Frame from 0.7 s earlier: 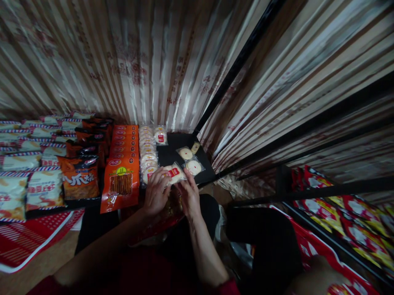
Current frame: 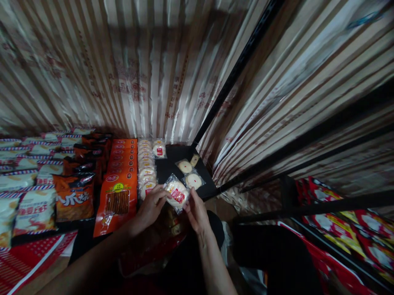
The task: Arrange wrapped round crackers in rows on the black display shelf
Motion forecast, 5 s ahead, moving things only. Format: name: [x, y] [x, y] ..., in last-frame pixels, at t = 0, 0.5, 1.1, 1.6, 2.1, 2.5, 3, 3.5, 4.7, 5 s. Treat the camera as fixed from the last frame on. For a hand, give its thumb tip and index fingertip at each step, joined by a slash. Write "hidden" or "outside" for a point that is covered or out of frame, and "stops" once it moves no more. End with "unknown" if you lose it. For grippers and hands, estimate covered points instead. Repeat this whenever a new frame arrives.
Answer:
wrapped round cracker with red label: [176, 193] [174, 187] [169, 164] [161, 156] stops
left hand: [165, 197]/[171, 201] [165, 185]/[174, 187] [165, 177]/[171, 170] [163, 168]/[166, 165] [164, 166]/[164, 163] [163, 165]/[164, 164] [163, 165]/[162, 165] [164, 164]/[164, 161] [171, 220]/[173, 209] [160, 239]/[166, 227]
right hand: [191, 188]/[183, 189] [181, 187]/[179, 185] [174, 166]/[174, 164] [168, 158]/[167, 157] [167, 157]/[167, 157] [166, 156]/[166, 156] [165, 155]/[166, 156] [167, 157]/[167, 154] [172, 205]/[168, 202] [162, 221]/[157, 220]

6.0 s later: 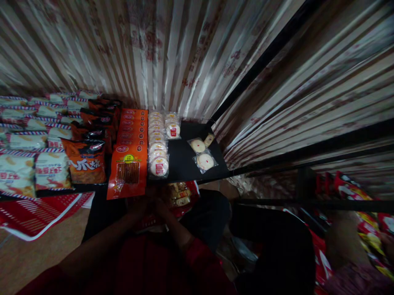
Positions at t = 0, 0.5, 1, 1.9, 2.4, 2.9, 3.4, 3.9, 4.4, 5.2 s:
wrapped round cracker with red label: hidden hidden hidden hidden hidden hidden hidden hidden [179, 205] [186, 183]
left hand: [150, 203]/[150, 202] [147, 204]/[151, 202] [152, 198]/[155, 194] unknown
right hand: [152, 207]/[149, 209] [151, 207]/[150, 208] [153, 204]/[149, 199] [163, 204]/[163, 191] [156, 211]/[151, 206] [157, 206]/[151, 204] [161, 204]/[158, 194] [167, 201]/[164, 200] [183, 194]/[183, 202] [196, 180]/[189, 179]

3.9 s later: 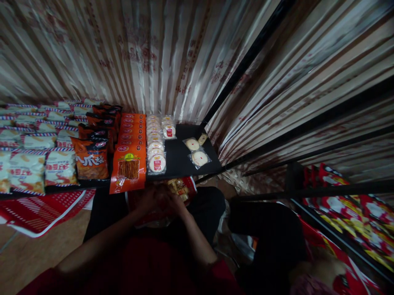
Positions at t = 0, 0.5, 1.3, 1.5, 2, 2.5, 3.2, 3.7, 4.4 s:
wrapped round cracker with red label: hidden [176, 196] [182, 175] [181, 173] [183, 164] [182, 156] [176, 147] [171, 140] [170, 136]
left hand: [159, 194]/[160, 192] [169, 190]/[170, 190] [175, 170]/[175, 162] [174, 168]/[175, 162] [177, 162]/[178, 153] [182, 159]/[178, 145] [184, 158]/[183, 146] [180, 150]/[179, 140] [179, 146]/[178, 140]
right hand: [166, 196]/[163, 196] [179, 185]/[180, 193] [190, 171]/[184, 172] [189, 170]/[185, 169] [190, 162]/[189, 162] [187, 156]/[186, 157] [182, 147]/[180, 148] [178, 140]/[176, 138] [178, 137]/[175, 135]

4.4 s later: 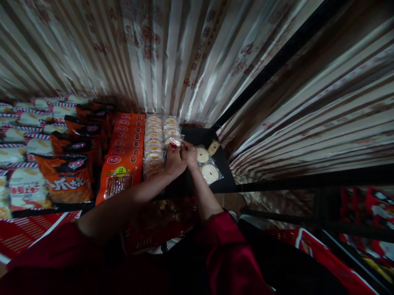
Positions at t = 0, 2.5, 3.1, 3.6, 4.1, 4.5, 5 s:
wrapped round cracker with red label: [201, 155] [199, 153] [191, 155] [204, 154] [196, 168] [192, 179] [186, 183]
right hand: [182, 145]/[179, 142] [199, 159]/[201, 151] [189, 163]/[192, 159] [209, 161]/[205, 159] [204, 175]/[203, 175] [192, 191]/[194, 191] [197, 199]/[208, 186]

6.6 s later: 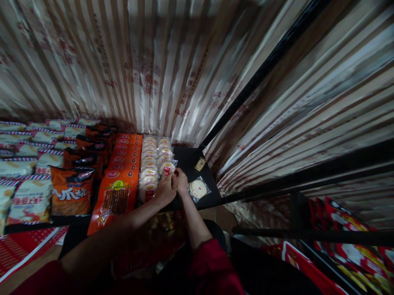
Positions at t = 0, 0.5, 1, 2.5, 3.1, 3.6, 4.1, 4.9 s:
wrapped round cracker with red label: [198, 188] [198, 188] [198, 188] [198, 188] [193, 191] [185, 201] [182, 206] [182, 203]
left hand: [173, 187]/[174, 173] [175, 182]/[175, 173] [175, 183]/[172, 168] [173, 181]/[172, 166] [181, 196]/[184, 185] [180, 210]/[186, 200] [179, 216]/[183, 204] [176, 196]/[179, 193]
right hand: [172, 171]/[172, 171] [171, 170]/[172, 168] [172, 166]/[174, 164] [175, 166]/[176, 162] [195, 191]/[197, 185] [191, 207]/[187, 194] [188, 214]/[184, 199] [188, 201]/[186, 197]

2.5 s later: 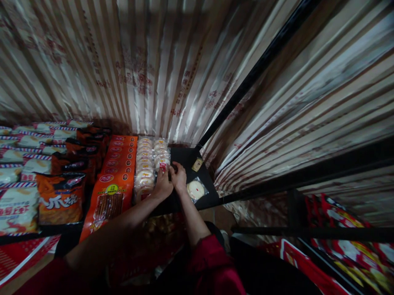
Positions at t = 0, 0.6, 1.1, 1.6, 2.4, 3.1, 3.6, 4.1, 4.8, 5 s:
wrapped round cracker with red label: [196, 190] [190, 192] [181, 203] [179, 209] [178, 206] [180, 204] [177, 192] [172, 183] [164, 173] [164, 173]
left hand: [169, 183]/[168, 168] [177, 198]/[181, 187] [177, 213]/[183, 202] [176, 219]/[180, 206] [172, 199]/[175, 196] [174, 206]/[173, 198] [174, 201]/[170, 197] [173, 205]/[167, 187] [171, 192]/[166, 177] [171, 190]/[167, 176]
right hand: [171, 167]/[172, 163] [192, 192]/[194, 186] [188, 209]/[184, 196] [185, 217]/[181, 201] [185, 204]/[182, 199] [188, 197]/[192, 188] [180, 197]/[182, 193] [175, 185]/[176, 179] [169, 176]/[169, 171] [169, 175]/[169, 170]

